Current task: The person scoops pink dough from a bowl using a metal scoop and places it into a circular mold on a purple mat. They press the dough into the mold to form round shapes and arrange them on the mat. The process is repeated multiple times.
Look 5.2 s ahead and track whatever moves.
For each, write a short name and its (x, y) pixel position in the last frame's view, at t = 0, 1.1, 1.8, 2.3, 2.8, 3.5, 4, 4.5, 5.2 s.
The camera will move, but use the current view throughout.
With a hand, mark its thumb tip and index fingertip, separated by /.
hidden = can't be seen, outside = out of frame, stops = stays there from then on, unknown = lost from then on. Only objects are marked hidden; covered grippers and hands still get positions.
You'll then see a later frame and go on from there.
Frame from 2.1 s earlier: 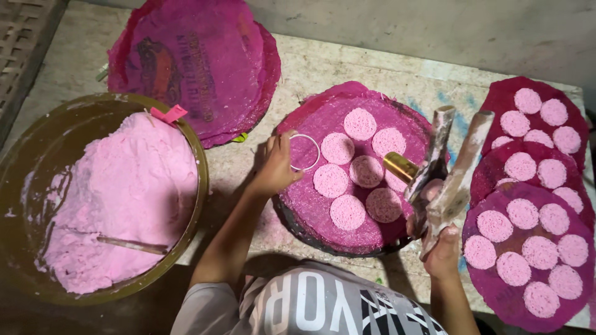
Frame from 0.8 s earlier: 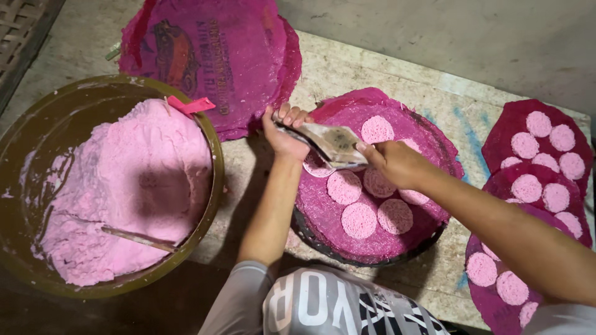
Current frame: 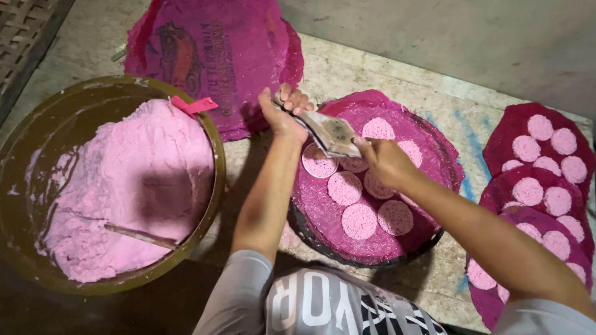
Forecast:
wooden dough press with brass barrel: (331, 134) (394, 129) (446, 187) (234, 103) (217, 90) stops
white ring mold: (319, 161) (319, 165) (260, 222) (254, 241) (261, 232) stops
round purple mat with pink dough discs: (372, 175) (372, 175) (372, 175) (372, 175) (372, 175) (370, 188) (451, 186) (566, 174) (535, 135)
left hand: (269, 90)/(284, 103) (312, 182)/(309, 131) (274, 236)/(259, 187) (264, 263)/(257, 226) (290, 197)/(295, 179) (319, 138)/(318, 133) (403, 117)/(402, 114) (502, 118)/(504, 116) (423, 97)/(426, 77)
right hand: (361, 140)/(365, 162) (419, 160)/(397, 178) (449, 223)/(427, 223) (237, 132)/(251, 123) (436, 186)/(446, 182) (434, 203)/(441, 201) (538, 184)/(539, 182) outside (483, 191)/(483, 191)

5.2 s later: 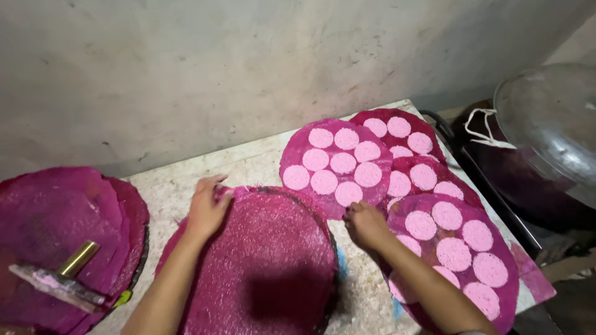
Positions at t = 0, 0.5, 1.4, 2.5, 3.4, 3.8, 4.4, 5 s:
wooden dough press with brass barrel: (60, 283) (60, 283) (94, 268) outside outside outside outside outside
round purple mat with pink dough discs: (336, 166) (329, 178) (221, 254) stops
left hand: (230, 192)/(224, 176) (166, 308)/(158, 292) outside outside outside outside outside outside
right hand: (349, 223)/(350, 221) (347, 225)/(347, 220) (96, 315)/(97, 281) outside outside outside outside outside

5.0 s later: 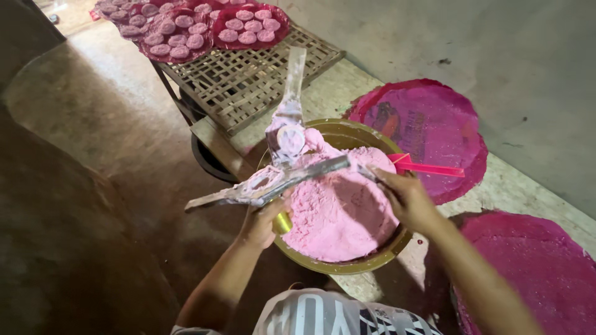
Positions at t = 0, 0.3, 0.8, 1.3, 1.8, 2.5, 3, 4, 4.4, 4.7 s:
wooden dough press with brass barrel: (274, 172) (280, 165) (273, 173) (278, 167) (267, 159) (288, 173) (281, 166) (268, 161) (279, 157) (285, 161)
long flat metal spatula: (366, 173) (341, 186) (366, 207) (366, 198) (336, 213) (349, 210) (349, 215) (346, 237) (330, 207) (340, 189)
left hand: (286, 202)/(286, 186) (294, 189)/(292, 176) (288, 175)/(278, 150) (292, 176)/(288, 160) (278, 170)/(276, 172) (304, 180)/(301, 171) (297, 175)/(294, 168) (280, 169)/(279, 163) (284, 164)/(279, 146) (291, 172)/(287, 152)
right hand: (380, 189)/(370, 169) (353, 205)/(346, 183) (385, 219)/(366, 200) (405, 214)/(378, 190) (366, 243)/(351, 222) (361, 211)/(353, 230) (364, 228)/(355, 245) (357, 233)/(350, 246) (346, 228)/(338, 208) (356, 212)/(344, 199)

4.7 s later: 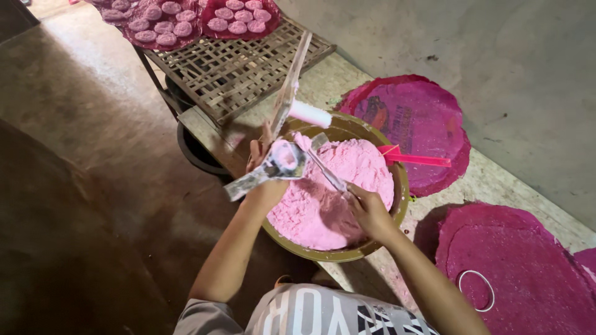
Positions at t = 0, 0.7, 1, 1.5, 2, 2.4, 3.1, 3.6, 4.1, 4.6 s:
wooden dough press with brass barrel: (282, 151) (291, 155) (311, 173) (283, 149) (297, 159) (288, 164) (263, 174) (272, 162) (305, 182) (301, 181)
long flat metal spatula: (335, 181) (328, 195) (355, 188) (352, 180) (334, 208) (371, 189) (346, 199) (356, 219) (379, 200) (380, 200)
left hand: (287, 163)/(285, 142) (298, 169)/(281, 129) (306, 170)/(302, 141) (292, 174)/(293, 167) (303, 169)/(294, 143) (297, 172)/(285, 141) (275, 168)/(265, 157) (285, 165)/(276, 146) (321, 190)/(323, 163) (303, 196)/(306, 177)
right hand: (350, 204)/(339, 191) (347, 215)/(335, 203) (382, 201)/(368, 190) (373, 210)/(366, 186) (353, 227)/(341, 209) (393, 211)/(386, 215) (360, 213)/(349, 188) (372, 228)/(361, 215) (361, 207)/(351, 187) (362, 210)/(355, 196)

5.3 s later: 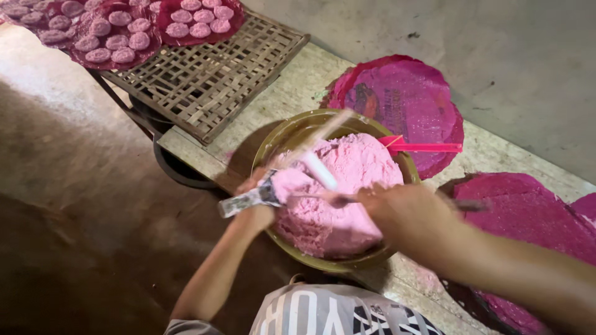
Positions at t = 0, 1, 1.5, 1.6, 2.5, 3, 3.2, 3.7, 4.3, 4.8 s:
wooden dough press with brass barrel: (281, 181) (271, 153) (281, 152) (281, 147) (299, 160) (515, 292) outside outside (585, 245) (575, 244)
long flat metal spatula: (377, 200) (318, 210) (326, 202) (330, 207) (353, 220) (334, 227) stops
left hand: (282, 187)/(282, 167) (279, 162)/(269, 140) (291, 165)/(287, 140) (293, 159)/(285, 137) (304, 188)/(305, 180) (475, 309)/(492, 277) outside/(566, 318) outside (511, 183)/(525, 183) (504, 185)/(518, 188)
right hand: (377, 212)/(363, 201) (337, 229)/(324, 205) (341, 216)/(327, 193) (345, 218)/(332, 196) (375, 201)/(362, 171) outside outside outside outside outside

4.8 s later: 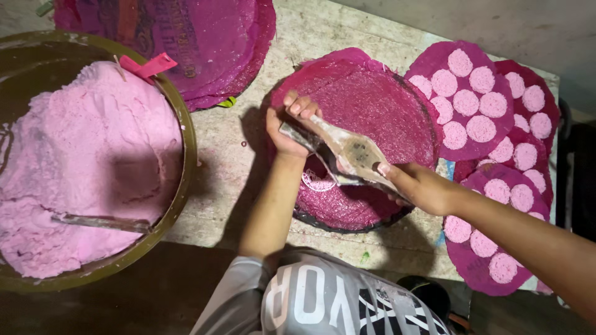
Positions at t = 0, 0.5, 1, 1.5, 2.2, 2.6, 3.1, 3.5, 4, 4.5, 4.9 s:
wooden dough press with brass barrel: (346, 156) (333, 160) (337, 152) (351, 160) (439, 182) (406, 170) (329, 128) (321, 131) (317, 121) (322, 118) (315, 120)
white ring mold: (319, 174) (319, 174) (319, 174) (319, 174) (312, 149) (311, 139) (310, 145) stops
left hand: (270, 109)/(286, 108) (260, 99)/(274, 105) (268, 91)/(283, 96) (302, 132)/(307, 106) (314, 177)/(304, 117) (313, 139)/(300, 100) (245, 69)/(271, 85) (247, 80)/(265, 97) (239, 59)/(259, 79) (252, 61)/(268, 78) (246, 63)/(269, 76)
right hand: (384, 168)/(389, 194) (368, 173)/(365, 199) (372, 164)/(371, 191) (395, 197)/(365, 189) (454, 236)/(420, 192) (434, 214)/(397, 193) (366, 132)/(369, 165) (355, 136)/(360, 157) (346, 130)/(351, 148) (355, 127)/(359, 144) (350, 135)/(349, 144)

